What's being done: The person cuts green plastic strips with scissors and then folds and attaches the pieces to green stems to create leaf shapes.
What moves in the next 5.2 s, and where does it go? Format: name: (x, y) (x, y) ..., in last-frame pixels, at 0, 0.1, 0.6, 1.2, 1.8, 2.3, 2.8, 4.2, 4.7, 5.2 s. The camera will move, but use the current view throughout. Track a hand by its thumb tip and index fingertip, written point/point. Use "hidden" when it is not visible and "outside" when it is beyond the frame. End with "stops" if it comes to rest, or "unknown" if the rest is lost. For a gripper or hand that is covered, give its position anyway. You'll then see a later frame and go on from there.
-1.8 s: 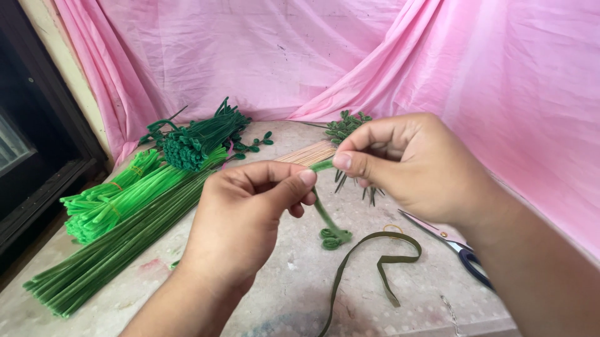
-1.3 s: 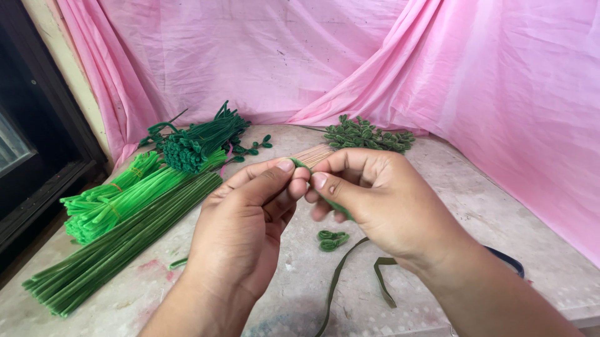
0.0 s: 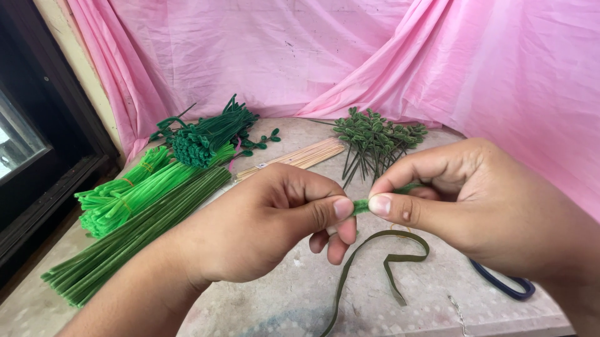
short green pipe cleaner: (367, 203) (371, 216) (372, 242) (384, 226) (387, 225) (384, 213) (375, 225) (375, 224) (359, 227) (383, 199)
left hand: (354, 209)/(354, 245) (361, 217)/(357, 253) (367, 244)/(344, 280) (375, 219)/(371, 266) (382, 230)/(335, 248) (381, 215)/(380, 229) (369, 222)/(366, 231) (364, 204)/(372, 205) (354, 209)/(358, 221) (364, 208)/(368, 218)
right hand: (372, 205)/(368, 217) (374, 212)/(379, 229) (378, 237)/(396, 256) (391, 230)/(401, 245) (391, 231)/(396, 233) (391, 218)/(385, 226) (379, 235)/(380, 241) (377, 205)/(372, 227) (362, 229)/(357, 206) (371, 218)/(373, 224)

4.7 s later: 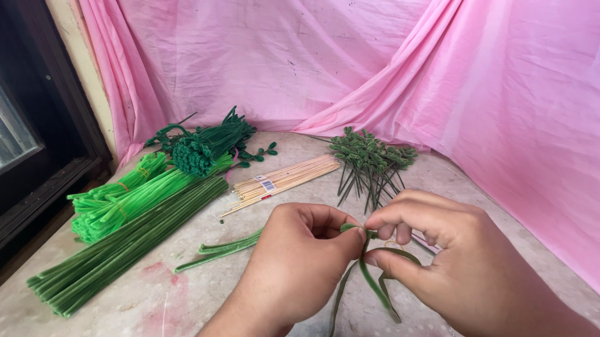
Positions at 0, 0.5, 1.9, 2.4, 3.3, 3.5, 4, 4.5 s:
short green pipe cleaner: (364, 255) (388, 227) (376, 223) (386, 216) (393, 200) (385, 198) (380, 205) (379, 232)
left hand: (360, 236)/(363, 248) (368, 235)/(372, 245) (378, 246)/(380, 258) (376, 244)/(375, 259) (383, 212)/(385, 191) (369, 204)/(370, 189) (368, 203)/(364, 198) (383, 237)/(381, 240)
right hand: (367, 257)/(363, 233) (376, 246)/(377, 252) (385, 232)/(379, 239) (377, 233)/(373, 228) (385, 199)/(405, 226) (383, 206)/(371, 203) (372, 213)/(363, 207) (389, 234)/(380, 237)

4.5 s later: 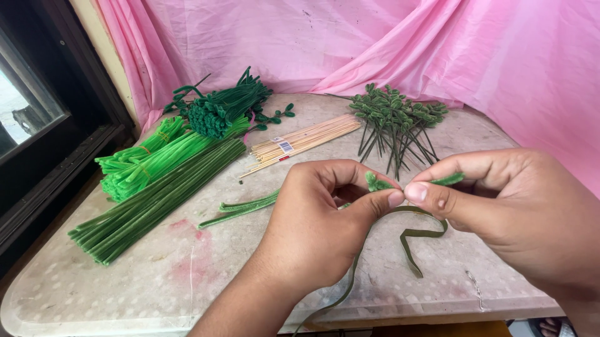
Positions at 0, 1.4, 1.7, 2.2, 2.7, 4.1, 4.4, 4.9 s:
short green pipe cleaner: (401, 189) (387, 203) (396, 229) (395, 212) (404, 234) (399, 238) (385, 264) (399, 236)
left hand: (405, 193)/(403, 197) (389, 217)/(387, 234) (398, 245)/(392, 254) (397, 229)/(390, 236) (402, 248)/(395, 255) (393, 248)/(388, 260) (372, 266)/(373, 284) (404, 247)/(390, 266)
right hand: (412, 192)/(402, 195) (398, 202)/(382, 207) (397, 221)/(374, 222) (411, 215)/(400, 203) (406, 229)/(443, 246) (405, 241)/(445, 272) (397, 262)/(429, 297) (413, 256)/(429, 275)

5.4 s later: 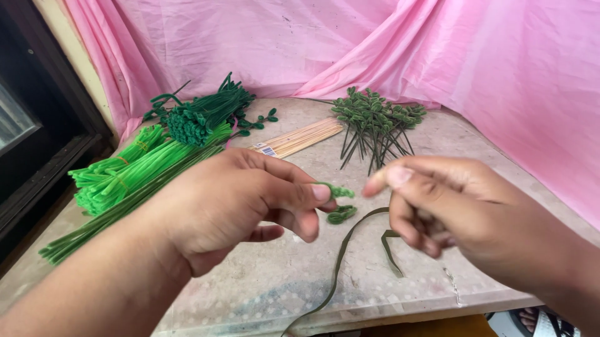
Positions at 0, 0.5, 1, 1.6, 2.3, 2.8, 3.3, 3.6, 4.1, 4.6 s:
short green pipe cleaner: (334, 191) (337, 223) (343, 214) stops
short green pipe cleaner: (213, 222) (213, 222) (213, 222) (242, 217) (299, 256) (310, 278) (337, 233) (325, 203) (350, 212) (358, 230)
left hand: (331, 195)/(323, 208) (316, 219)/(309, 241) (260, 220)/(262, 231) (253, 208)/(258, 207) (325, 245)/(327, 246) (330, 245)/(333, 250) (314, 191)/(317, 196) (323, 195)/(326, 199) (337, 194)/(338, 240) (349, 232)/(318, 246)
right hand: (390, 181)/(357, 208) (356, 225)/(365, 250) (348, 193)/(348, 179) (318, 242)/(313, 238) (331, 230)/(331, 232) (341, 221)/(337, 221) (333, 204)/(334, 209) (340, 204)/(337, 208) (354, 218)/(353, 227) (363, 233)/(359, 240)

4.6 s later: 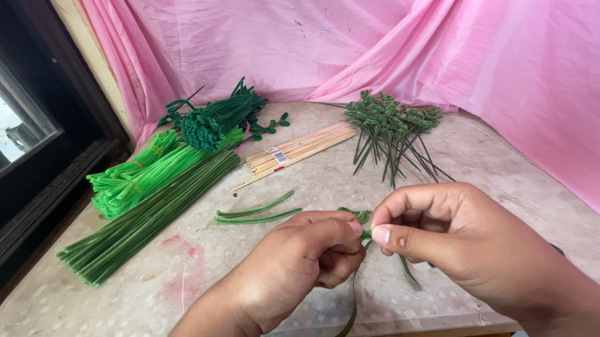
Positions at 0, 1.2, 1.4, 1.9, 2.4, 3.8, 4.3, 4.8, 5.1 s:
short green pipe cleaner: (367, 234) (367, 245) (359, 260) (362, 262) (354, 248) (357, 224) (359, 216) (361, 215) (360, 206)
left hand: (360, 235)/(328, 249) (360, 247)/(371, 254) (351, 260)/(360, 270) (358, 266)/(359, 285) (344, 241)/(355, 251) (351, 238)/(353, 237) (345, 228)/(351, 226) (347, 235)/(353, 224) (353, 224)/(344, 215)
right hand: (375, 237)/(370, 244) (371, 243)/(368, 251) (364, 260)/(363, 274) (365, 261)/(364, 274) (359, 254)/(357, 268) (363, 223)/(364, 221) (369, 218)/(367, 221) (369, 204)/(366, 212) (372, 207)/(359, 214)

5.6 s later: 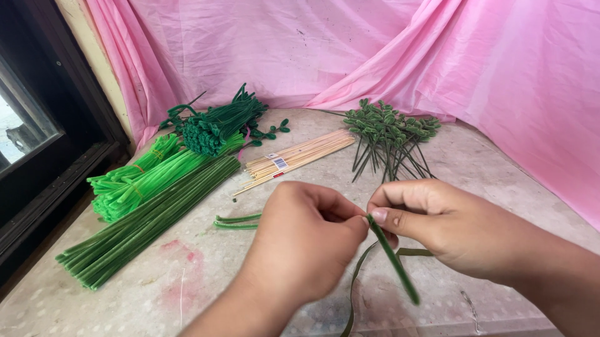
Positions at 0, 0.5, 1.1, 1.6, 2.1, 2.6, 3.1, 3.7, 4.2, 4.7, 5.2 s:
short green pipe cleaner: (382, 240) (397, 241) (396, 187) (363, 192) (378, 221) (389, 233) (425, 168) (394, 196) (407, 220) (395, 230) (389, 226)
left hand: (363, 223)/(368, 234) (373, 224)/(373, 228) (375, 203)/(377, 207) (349, 202)/(351, 205) (371, 245)/(363, 251) (381, 263)/(374, 279) (386, 178)/(382, 211) (385, 188)/(388, 194) (403, 225)/(368, 248) (402, 245)/(393, 267) (393, 241)/(388, 249)
right hand: (372, 215)/(378, 237) (391, 223)/(378, 216) (390, 208)/(401, 224) (362, 203)/(365, 203) (373, 236)/(380, 251) (381, 254)/(376, 257) (418, 178)/(423, 180) (408, 206)/(397, 208) (411, 226)/(409, 234) (399, 240)/(394, 246) (388, 234)/(396, 254)

